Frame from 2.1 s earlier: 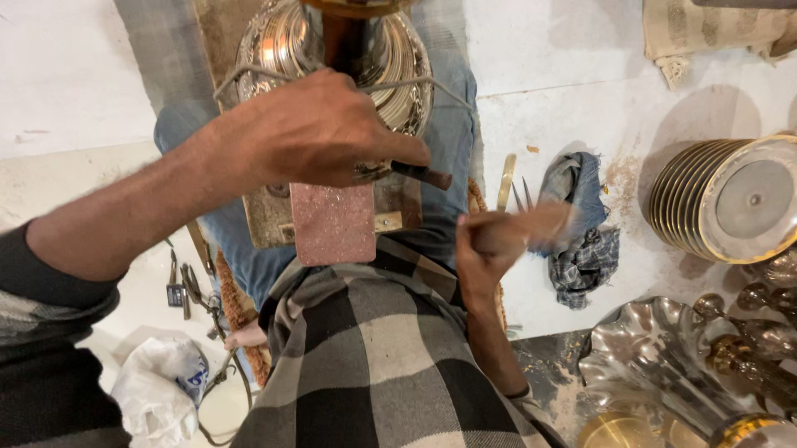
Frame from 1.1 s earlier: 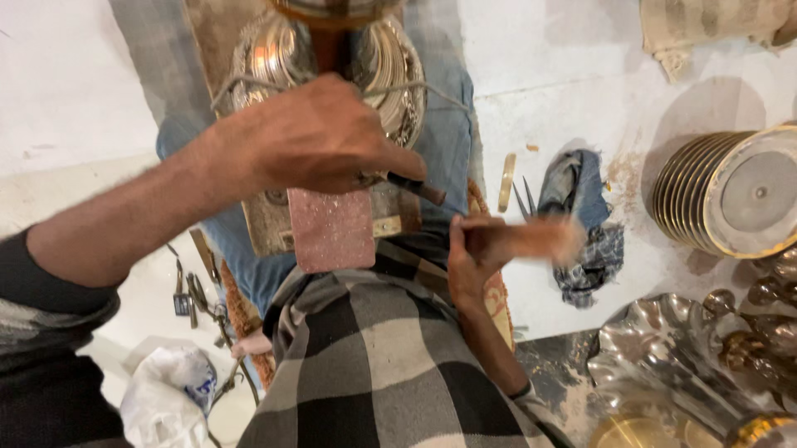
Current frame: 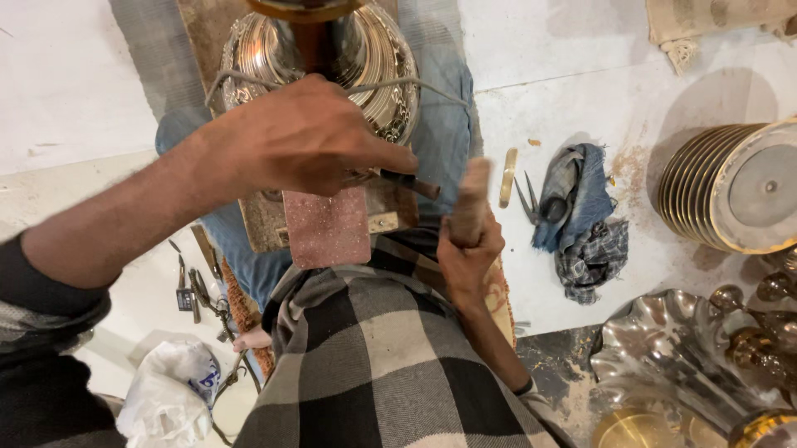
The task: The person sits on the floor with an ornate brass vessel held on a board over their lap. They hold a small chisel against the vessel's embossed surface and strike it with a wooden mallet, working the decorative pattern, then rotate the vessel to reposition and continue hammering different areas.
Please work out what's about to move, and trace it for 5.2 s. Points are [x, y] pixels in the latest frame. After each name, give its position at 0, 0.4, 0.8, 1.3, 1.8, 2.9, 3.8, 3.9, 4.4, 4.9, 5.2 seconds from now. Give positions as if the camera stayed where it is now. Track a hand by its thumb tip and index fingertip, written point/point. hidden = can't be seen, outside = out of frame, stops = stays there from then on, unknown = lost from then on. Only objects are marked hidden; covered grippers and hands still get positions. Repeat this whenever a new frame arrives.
wooden mallet stick: [470, 207] [516, 221] [468, 203] [461, 190] [524, 174] [448, 127] [425, 122] [511, 132] [418, 119] [507, 129] [429, 129]
small metal chisel: [401, 180] [440, 323] [417, 247] [387, 149] [406, 164] [390, 144] [397, 152] [398, 153] [398, 153] [399, 154] [395, 148]
left hand: [346, 151]/[412, 152] [382, 316]/[445, 307] [377, 261]/[424, 259] [333, 162]/[379, 127] [345, 151]/[395, 143] [331, 151]/[373, 127] [345, 151]/[383, 137] [345, 150]/[381, 137] [354, 154]/[387, 141] [354, 150]/[386, 139] [361, 152]/[390, 144]
right hand: [441, 217]/[461, 208] [420, 274]/[429, 256] [411, 270]/[417, 255] [432, 241]/[445, 229] [481, 216]/[489, 213] [464, 199]/[477, 180] [480, 176]/[486, 167] [473, 179]/[481, 173] [472, 184]/[477, 174] [470, 182]/[479, 178] [473, 192]/[475, 178]

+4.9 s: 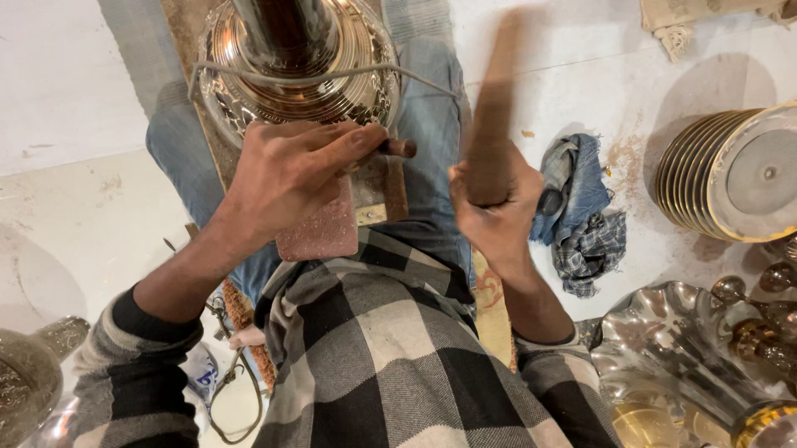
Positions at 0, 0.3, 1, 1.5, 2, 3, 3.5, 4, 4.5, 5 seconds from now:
wooden mallet stick: [496, 118] [418, 121] [447, 107] [535, 91] [398, 114] [454, 112] [657, 93] [455, 136] [532, 124] [445, 131]
small metal chisel: [389, 147] [384, 141] [373, 127] [378, 131] [375, 129] [370, 126] [369, 134] [372, 135] [376, 136] [364, 134]
left hand: [343, 144]/[375, 132] [350, 145]/[378, 136] [324, 142]/[360, 107] [313, 144]/[362, 111] [320, 147]/[353, 119] [311, 142]/[351, 104] [328, 152]/[355, 114] [323, 145]/[360, 117] [325, 155]/[361, 120] [328, 146]/[363, 125]
right hand: [460, 173]/[469, 169] [465, 184]/[466, 169] [438, 186]/[453, 180] [475, 152]/[482, 152] [467, 174]/[487, 153] [465, 173]/[474, 163] [508, 150]/[529, 152] [513, 174]/[523, 166] [487, 163]/[498, 175] [504, 178]/[514, 166]

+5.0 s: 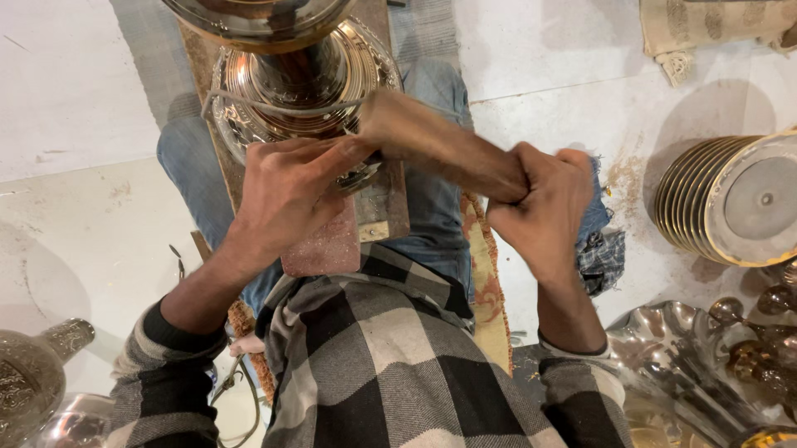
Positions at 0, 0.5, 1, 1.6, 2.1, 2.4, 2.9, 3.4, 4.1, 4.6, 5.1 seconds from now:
wooden mallet stick: [448, 149] [450, 163] [447, 174] [387, 82] [317, 132] [310, 137] [302, 116] [299, 120] [288, 110] [269, 106] [265, 55]
small metal chisel: [369, 152] [358, 150] [345, 148] [353, 142] hidden hidden hidden hidden hidden hidden hidden
left hand: [334, 161]/[368, 143] [325, 143]/[365, 129] [311, 156]/[338, 118] [316, 178]/[339, 135] [316, 179]/[336, 151] [314, 161]/[335, 155] [313, 162]/[334, 143] [314, 169]/[335, 133] [312, 166]/[335, 135] [309, 166]/[336, 134] [308, 169]/[336, 116]
right hand: [505, 196]/[515, 186] [480, 199]/[484, 200] [416, 222]/[430, 216] [487, 177]/[506, 148] [463, 159]/[467, 132] [463, 170]/[466, 144] [453, 159]/[442, 112] [454, 139]/[458, 120] [444, 132]/[450, 111] [450, 146]/[453, 111] [443, 137]/[447, 117]

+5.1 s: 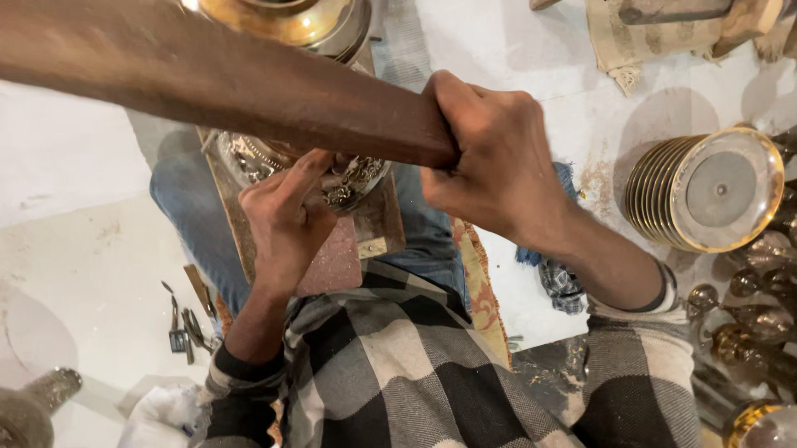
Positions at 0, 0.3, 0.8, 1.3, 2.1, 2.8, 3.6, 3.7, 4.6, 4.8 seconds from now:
wooden mallet stick: [261, 90] [286, 143] [456, 132] [368, 145] [275, 134] [240, 105] [320, 140] [244, 113] [341, 138] [359, 139]
left hand: [301, 194]/[326, 143] [303, 196]/[325, 162] [301, 188]/[309, 139] [303, 171]/[316, 162] [311, 184]/[305, 152] [314, 185]/[296, 145] [302, 172]/[310, 152] [302, 177]/[296, 142] [311, 173]/[312, 148] [313, 170]/[314, 146]
right hand: [430, 154]/[433, 136] [432, 166]/[433, 149] [459, 195]/[481, 194] [468, 164]/[471, 135] [424, 175]/[423, 138] [410, 146]/[410, 122] [427, 157]/[428, 130] [410, 159]/[410, 131] [437, 154]/[432, 126] [448, 164]/[450, 140]

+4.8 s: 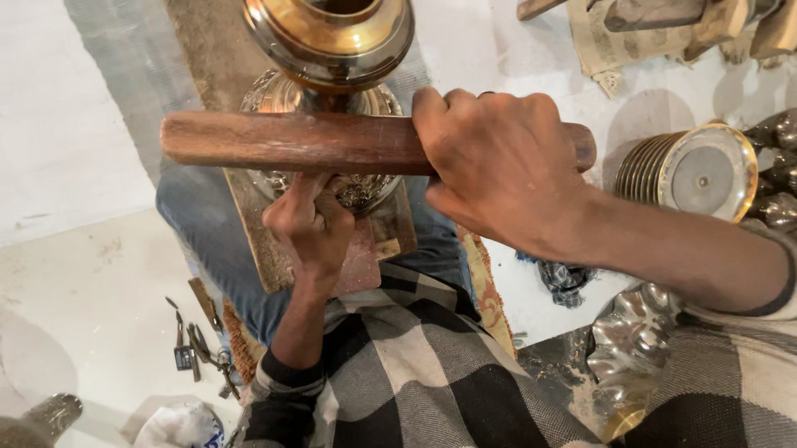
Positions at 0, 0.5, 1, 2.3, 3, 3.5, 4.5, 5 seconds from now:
wooden mallet stick: [367, 144] [493, 191] [476, 135] [353, 155] [230, 170] [299, 185] [269, 190] [332, 180]
small metal chisel: hidden [249, 169] [198, 211] hidden hidden hidden hidden hidden
ornate brass vase: [325, 100] [327, 111] [357, 99] [316, 122] stops
left hand: [318, 178]/[320, 154] [283, 182]/[260, 156] [218, 206]/[200, 195] [306, 182]/[298, 162] [303, 200]/[304, 176] [311, 194]/[315, 195] [317, 195]/[326, 205] [313, 199]/[330, 196]
right hand: [453, 165]/[454, 142] [416, 213]/[430, 204] [412, 184]/[434, 144] [458, 216]/[444, 178] [431, 159]/[402, 133] [431, 168]/[417, 147] [436, 175]/[420, 144] [451, 173]/[443, 151]

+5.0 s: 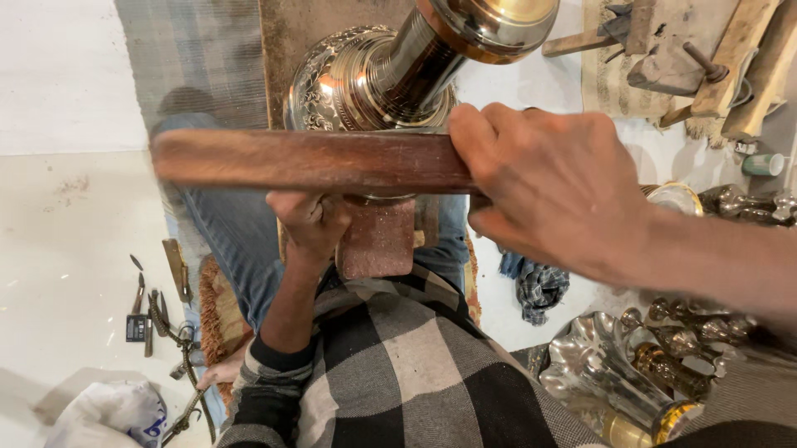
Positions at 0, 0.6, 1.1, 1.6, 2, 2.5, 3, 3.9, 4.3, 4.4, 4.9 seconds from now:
wooden mallet stick: [367, 162] [281, 162] [352, 153] [493, 199] [572, 218] [566, 253] [536, 224] [594, 223] [581, 213] [502, 190] [582, 228]
small metal chisel: hidden hidden hidden [440, 171] [442, 177] [436, 182] [431, 175] [420, 174] [421, 176] [422, 177] [423, 183]
left hand: [328, 178]/[345, 179] [350, 181]/[339, 181] [312, 161]/[306, 148] [417, 171]/[441, 149] [398, 158]/[445, 157] [401, 160]/[451, 158] [409, 170]/[441, 156] [387, 158]/[416, 152] [395, 165]/[420, 156] [397, 168]/[419, 158] [401, 168]/[424, 162]
right hand: [487, 178]/[488, 156] [477, 164]/[470, 146] [469, 194]/[465, 171] [445, 245]/[456, 243] [493, 228]/[502, 227] [497, 221]/[510, 222] [478, 225]/[486, 228] [513, 203]/[532, 198] [509, 202]/[518, 205] [503, 204]/[512, 207] [504, 209]/[513, 206]

